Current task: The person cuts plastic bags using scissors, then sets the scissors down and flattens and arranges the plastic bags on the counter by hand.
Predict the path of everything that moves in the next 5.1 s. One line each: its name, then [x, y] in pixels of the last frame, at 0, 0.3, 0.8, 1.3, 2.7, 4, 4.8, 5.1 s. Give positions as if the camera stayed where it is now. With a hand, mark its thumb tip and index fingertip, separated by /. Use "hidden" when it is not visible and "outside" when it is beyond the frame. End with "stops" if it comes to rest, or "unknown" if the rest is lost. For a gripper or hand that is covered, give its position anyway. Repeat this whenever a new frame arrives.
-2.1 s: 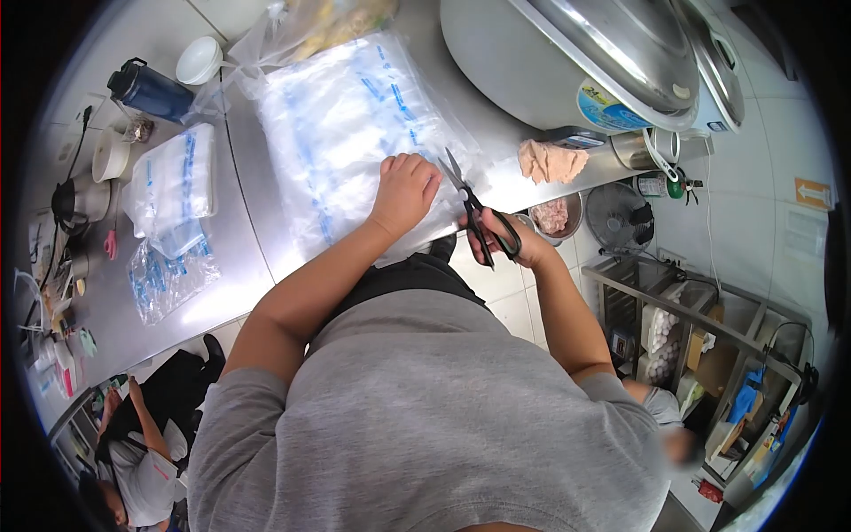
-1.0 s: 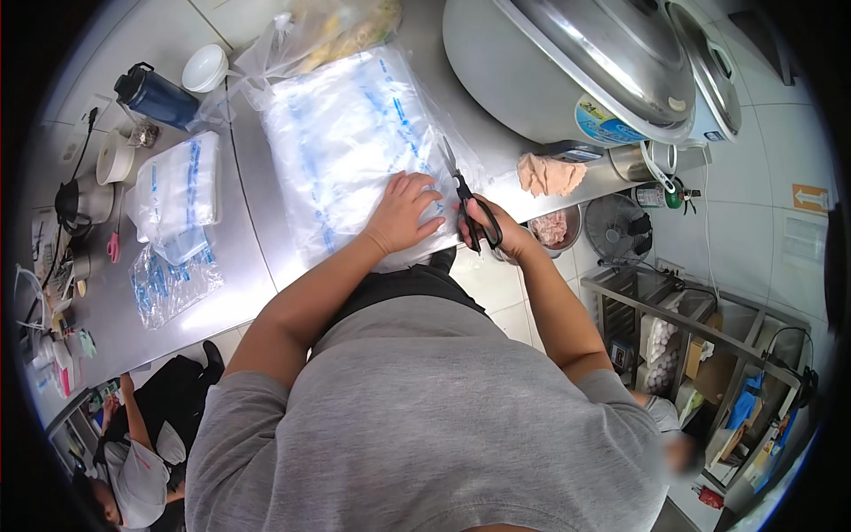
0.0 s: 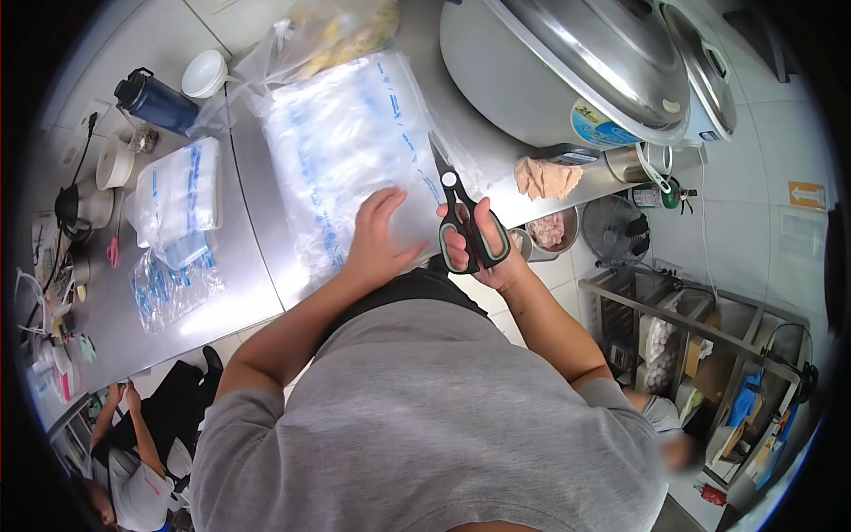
black-handled scissors: [457, 202] [473, 194] [506, 234] [512, 222] [490, 150] [460, 189] [473, 230] [468, 232]
clear plastic bag with blue print: [368, 166] [374, 176] [405, 187] [416, 183] [392, 172] [383, 184] stops
left hand: [424, 246]/[407, 196] [433, 251]/[450, 251] [437, 241]/[455, 233] [450, 241]/[455, 236] [376, 252]/[379, 238] [413, 243]/[395, 239] [428, 240]/[408, 252] [432, 243]/[413, 255]
right hand: [492, 197]/[440, 215] [512, 181]/[461, 199] [526, 228]/[493, 250] [531, 212]/[496, 241] [481, 173]/[500, 150] [475, 218]/[450, 197] [486, 234]/[482, 240] [481, 238]/[476, 242]

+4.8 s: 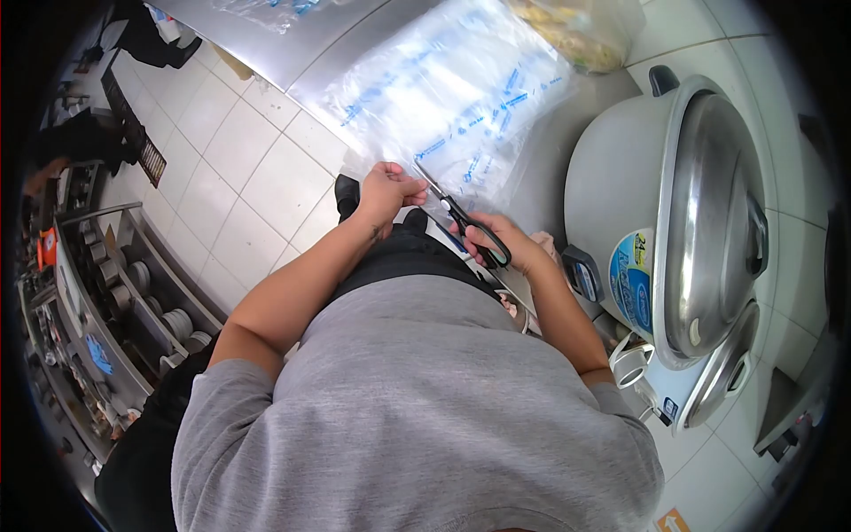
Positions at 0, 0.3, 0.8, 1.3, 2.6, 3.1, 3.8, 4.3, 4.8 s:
black-handled scissors: [459, 215] [456, 212] [446, 197] [432, 177] [504, 146] [549, 210] [547, 211] [548, 185] [539, 203]
clear plastic bag with blue print: [445, 120] [448, 117] [445, 113] [444, 108] [438, 94] [445, 98] [448, 110] [454, 116] [460, 127]
long clear plastic strip: hidden hidden [410, 195] [395, 189] outside stops
left hand: [423, 180]/[401, 170] [424, 184]/[401, 174] [426, 193]/[403, 179] [430, 211]/[416, 191] outside [390, 62]/[389, 52] [393, 135]/[416, 126] [406, 154]/[439, 151] [407, 157]/[444, 148]
right hand: [463, 229]/[453, 232] [456, 226]/[448, 228] [445, 211]/[443, 216] [428, 186]/[436, 196] [477, 141]/[486, 138] [520, 212]/[550, 220] [529, 228]/[558, 217] [527, 200]/[536, 196] [452, 247]/[456, 242]

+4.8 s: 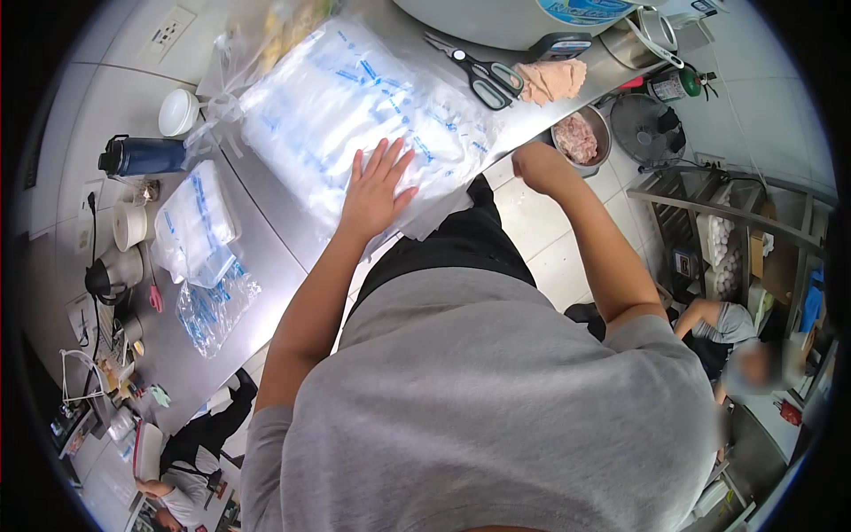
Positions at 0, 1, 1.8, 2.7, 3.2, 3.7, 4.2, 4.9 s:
large stack of clear plastic bags: [348, 126] [348, 126] [348, 126] [348, 126] [348, 126] [341, 133] [287, 90] [273, 123]
clear plastic bag with blue print: [392, 133] [361, 117] [349, 110] [340, 143] [348, 131] [345, 134] [289, 95] [273, 131]
left hand: [413, 187]/[411, 151] [316, 203]/[294, 190] [332, 207]/[291, 186] [284, 170]/[285, 163] [318, 180]/[289, 168] [300, 153]/[285, 152] [240, 142]/[234, 130] [212, 163]/[200, 153]
right hand: [510, 163]/[506, 159] [407, 56]/[418, 49] outside [368, 63]/[367, 55] [353, 49]/[362, 42] [358, 85]/[373, 66] [340, 44]/[347, 34] [323, 86]/[326, 66]

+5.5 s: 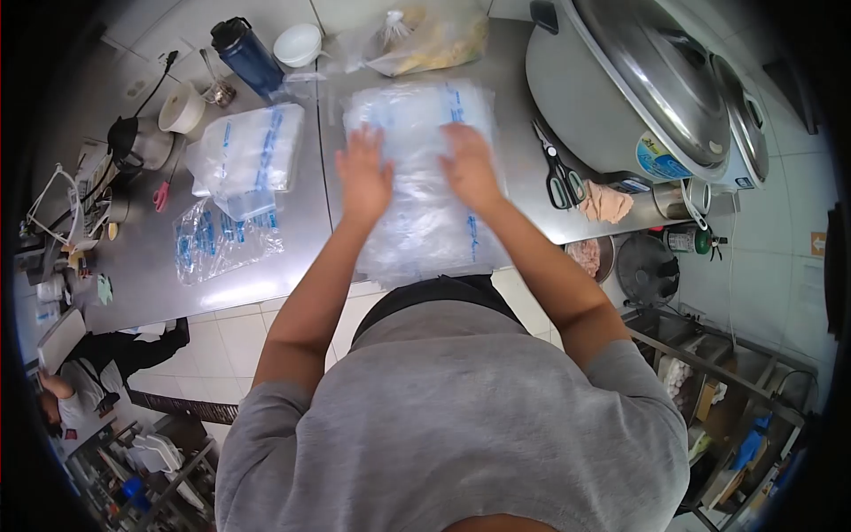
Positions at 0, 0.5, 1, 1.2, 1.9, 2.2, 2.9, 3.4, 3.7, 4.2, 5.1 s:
small clear plastic scrap: hidden hidden hidden hidden hidden hidden hidden hidden [559, 187] [538, 188] [538, 188]
left hand: [388, 164]/[369, 130] [415, 194]/[396, 160] [415, 192]/[397, 160] [437, 203]/[423, 164] [492, 266]/[498, 214] [482, 237]/[484, 208] [479, 234]/[486, 211] [470, 227]/[473, 206] [456, 211]/[454, 201] [470, 227]/[468, 200] [385, 204]/[350, 194]
right hand: [441, 159]/[444, 129] [454, 157]/[468, 126] [518, 241]/[527, 216] [554, 187]/[563, 172] [538, 218]/[537, 216] [544, 250]/[544, 248] [542, 270]/[543, 270] [582, 243]/[581, 247] [561, 175]/[558, 169] [512, 227]/[514, 224] [495, 207]/[502, 197]

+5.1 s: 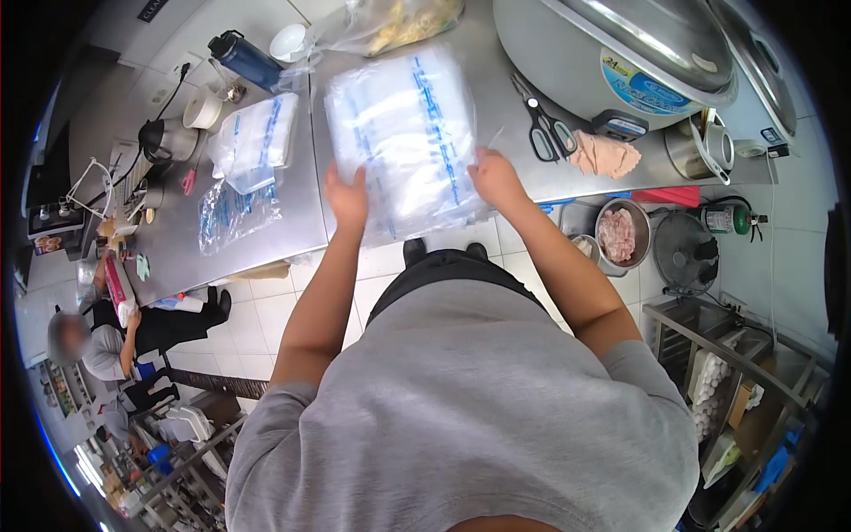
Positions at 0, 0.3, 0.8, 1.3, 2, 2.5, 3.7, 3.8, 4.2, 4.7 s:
large stack of clear plastic bags: [403, 144] [407, 143] [387, 138] [379, 147] [388, 130] stops
clear plastic bag with blue print: [253, 142] [253, 142] [253, 142] [253, 142] [253, 142] [253, 142] [253, 142] [255, 140] [242, 108] [367, 150]
small clear plastic scrap: [495, 137] [497, 127] [559, 155] [311, 48] hidden hidden hidden hidden hidden hidden
left hand: [362, 168]/[332, 162] [364, 155]/[350, 152] [342, 139]/[339, 133] [342, 136]/[330, 128] [295, 122]/[284, 109] [385, 83]/[385, 86] [254, 130]/[252, 130] [241, 142]/[221, 145] [202, 110]/[208, 116] [312, 88]/[306, 84]
right hand: [471, 163]/[481, 154] [496, 135]/[505, 122] [569, 155]/[570, 157] [336, 49]/[337, 44] [525, 130]/[531, 116] [432, 142]/[431, 126] [537, 143]/[547, 133] [567, 143]/[577, 136] [584, 142]/[600, 141] [412, 101]/[418, 108]

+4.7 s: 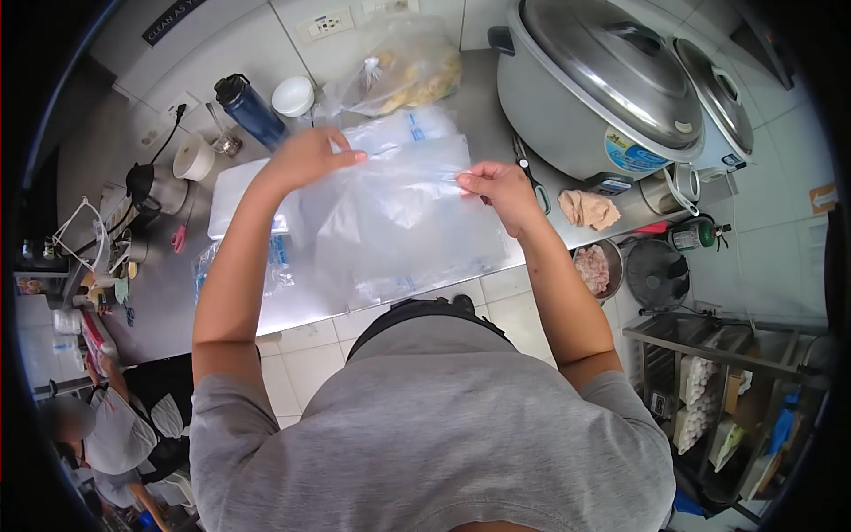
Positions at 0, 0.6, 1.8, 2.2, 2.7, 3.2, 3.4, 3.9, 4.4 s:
black-handled scissors: [528, 174] [528, 174] [526, 178] [533, 208] [529, 284] [517, 275] [519, 277] [513, 283] [499, 283]
clear plastic bag with blue print: [399, 219] [422, 204] [419, 207] [420, 205] [423, 207] [424, 207] [426, 205] [423, 206] [417, 209]
left hand: [352, 154]/[341, 148] [433, 225]/[424, 225] [446, 236]/[449, 224] [462, 232]/[460, 229] [470, 231]/[464, 229] [474, 236]/[470, 229] [490, 260]/[482, 249] [489, 233]/[493, 239] [475, 237]/[478, 243]
right hand: [458, 178]/[459, 183] [475, 237]/[474, 243] [529, 210]/[538, 197] [541, 231]/[547, 221] [536, 311]/[516, 289] [522, 280]/[501, 288] [511, 287]/[506, 288] [524, 290]/[500, 298] [529, 284]/[489, 301]

